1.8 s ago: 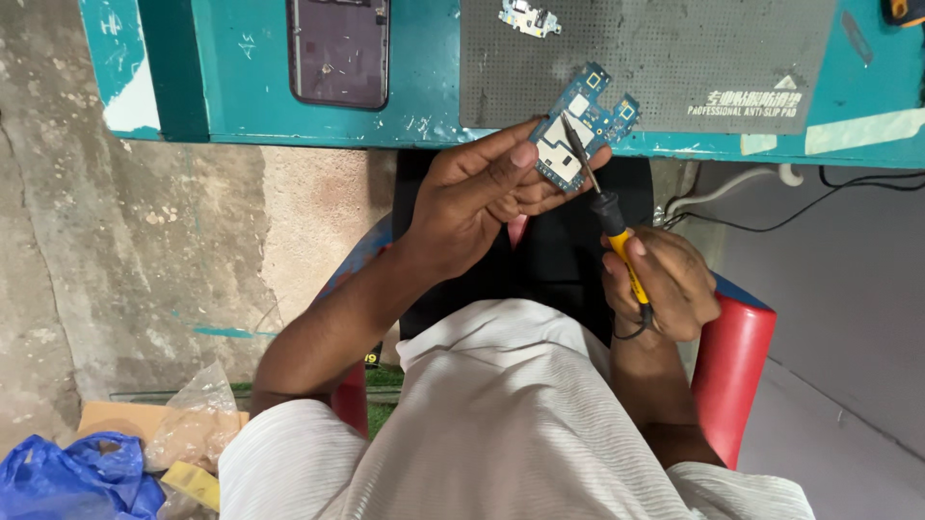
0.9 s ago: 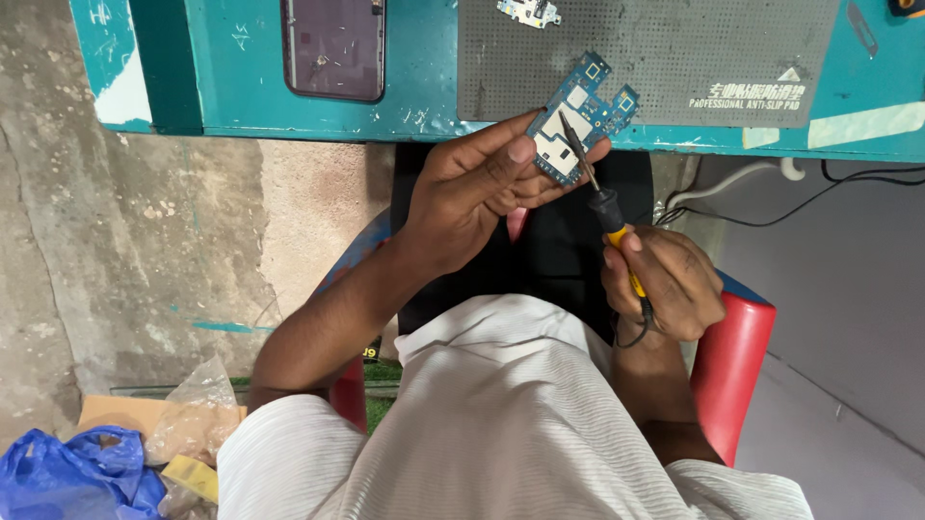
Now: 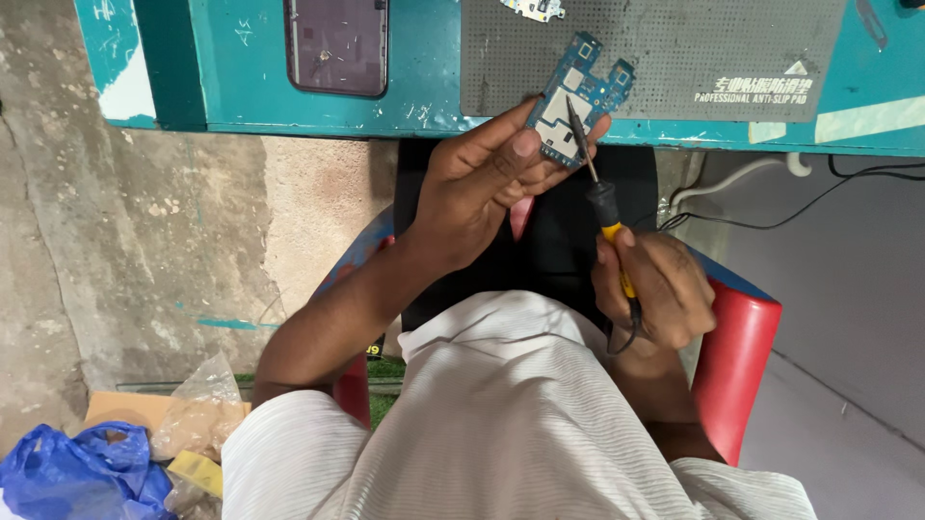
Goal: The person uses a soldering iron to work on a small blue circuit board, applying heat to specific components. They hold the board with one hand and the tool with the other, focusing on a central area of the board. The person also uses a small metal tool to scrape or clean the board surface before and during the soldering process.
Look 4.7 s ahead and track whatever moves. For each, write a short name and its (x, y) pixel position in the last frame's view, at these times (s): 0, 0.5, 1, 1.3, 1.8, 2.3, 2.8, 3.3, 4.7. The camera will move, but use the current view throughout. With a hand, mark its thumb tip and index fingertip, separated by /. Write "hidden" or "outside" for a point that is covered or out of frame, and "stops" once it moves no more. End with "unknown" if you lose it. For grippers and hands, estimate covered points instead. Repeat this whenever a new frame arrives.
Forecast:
blue circuit board with silver shields: (575, 101) (575, 96) (573, 97) (572, 95) (570, 93) (569, 93) (572, 90) (563, 84) (556, 80)
yellow and black soldering iron: (608, 217) (598, 217) (595, 216) (594, 215) (594, 212) (593, 212) (593, 208) (588, 199) (586, 185)
left hand: (526, 140)/(579, 109) (526, 145)/(573, 101) (522, 147)/(566, 104) (526, 145)/(569, 103) (526, 146)/(568, 95) (529, 136)/(567, 92) (523, 139)/(567, 95) (516, 131)/(552, 75) (518, 118)/(550, 70)
right hand: (607, 233)/(624, 235) (597, 237)/(613, 236) (592, 234)/(607, 232) (592, 235)/(608, 231) (593, 230)/(608, 228) (592, 228)/(606, 225) (593, 225)/(607, 223) (588, 216)/(603, 213) (585, 204)/(601, 197)

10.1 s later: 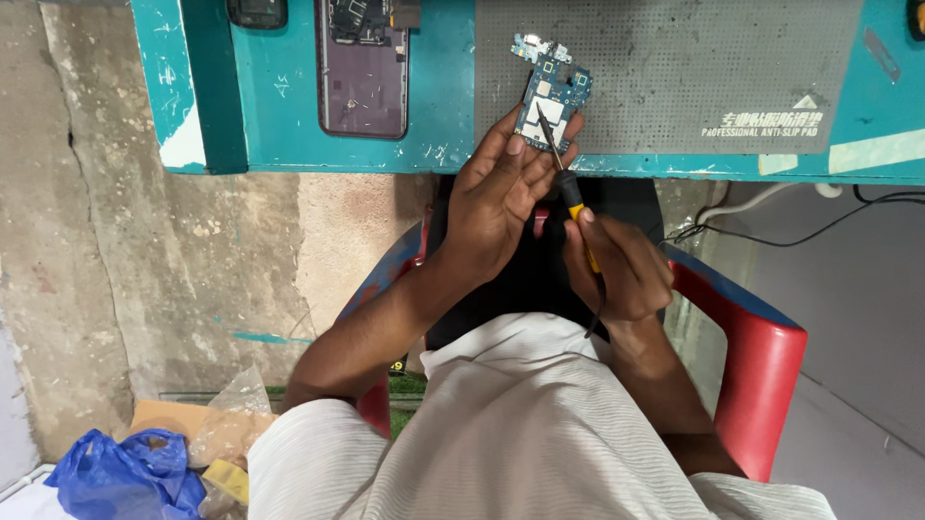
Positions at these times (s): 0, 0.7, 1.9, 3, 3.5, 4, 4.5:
blue circuit board with silver shields: (551, 104) (553, 108) (571, 91) (599, 89) stops
yellow and black soldering iron: (574, 199) (577, 204) (666, 224) (645, 193) (612, 188) stops
left hand: (515, 139)/(541, 98) (518, 143)/(546, 114) (553, 143)/(534, 84) (598, 165)/(610, 93) (566, 164)/(559, 97) (568, 165)/(557, 102) (573, 166)/(566, 104)
right hand: (575, 217)/(586, 211) (577, 220)/(591, 213) (667, 240)/(684, 238) (648, 214)/(661, 213) (612, 209)/(626, 205) stops

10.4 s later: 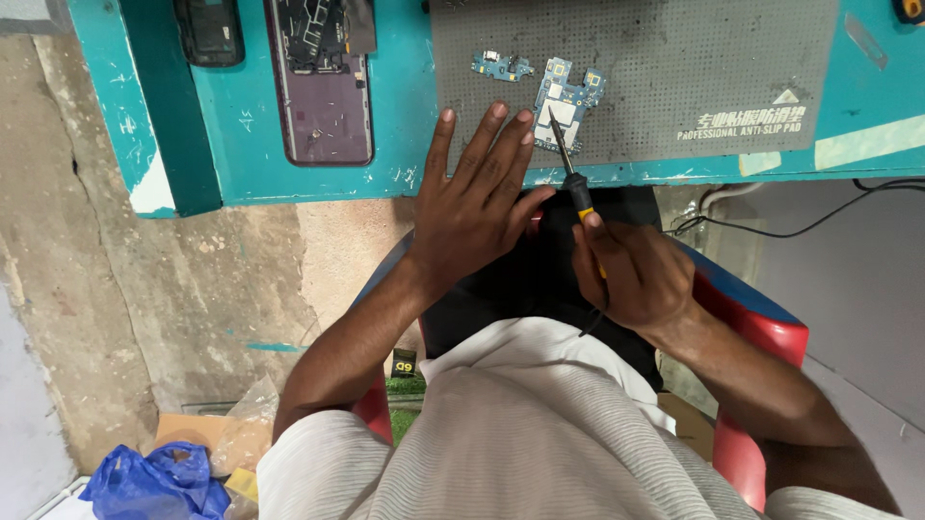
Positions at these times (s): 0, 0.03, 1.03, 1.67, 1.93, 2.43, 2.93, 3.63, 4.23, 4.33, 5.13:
right hand: (582, 228)/(593, 221) (582, 228)/(593, 221) (586, 226)/(596, 222) (581, 229)/(593, 222) (581, 230)/(593, 223) (572, 236)/(583, 227) (570, 238)/(583, 223) (569, 239)/(562, 218) stops

